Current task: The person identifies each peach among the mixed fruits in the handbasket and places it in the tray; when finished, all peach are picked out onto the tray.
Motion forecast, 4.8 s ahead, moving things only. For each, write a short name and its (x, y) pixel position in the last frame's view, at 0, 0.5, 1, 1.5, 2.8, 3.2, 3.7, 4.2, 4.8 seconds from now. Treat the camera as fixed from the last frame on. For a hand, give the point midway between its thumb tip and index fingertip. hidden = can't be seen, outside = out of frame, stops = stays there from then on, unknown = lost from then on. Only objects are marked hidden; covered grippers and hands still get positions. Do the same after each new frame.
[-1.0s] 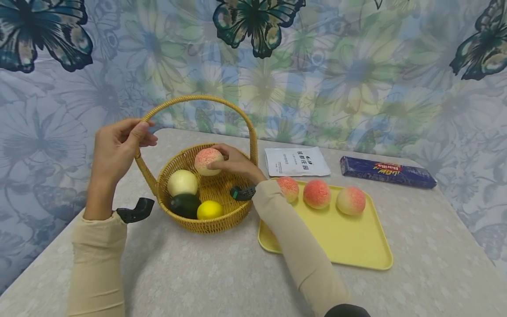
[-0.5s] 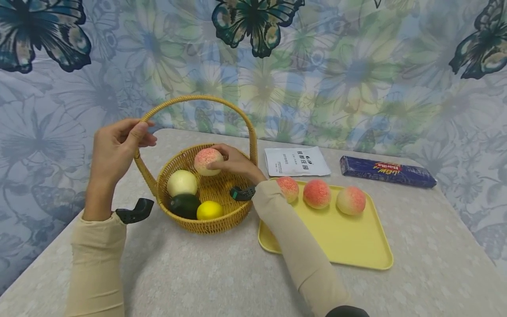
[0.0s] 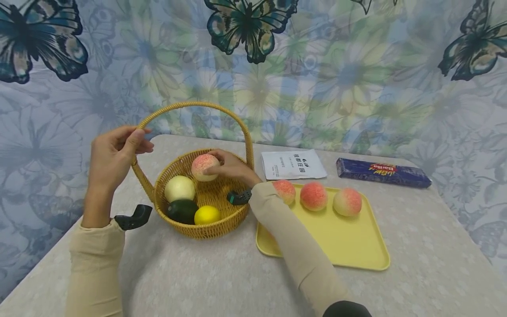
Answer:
pink and cream peach: (205, 167) (210, 162) (211, 166) (212, 168) (255, 190) (276, 192) (301, 196) (318, 208) (322, 222)
right hand: (199, 163) (204, 157) (204, 161) (207, 163) (250, 186) (272, 188) (295, 194) (313, 203) (317, 216)

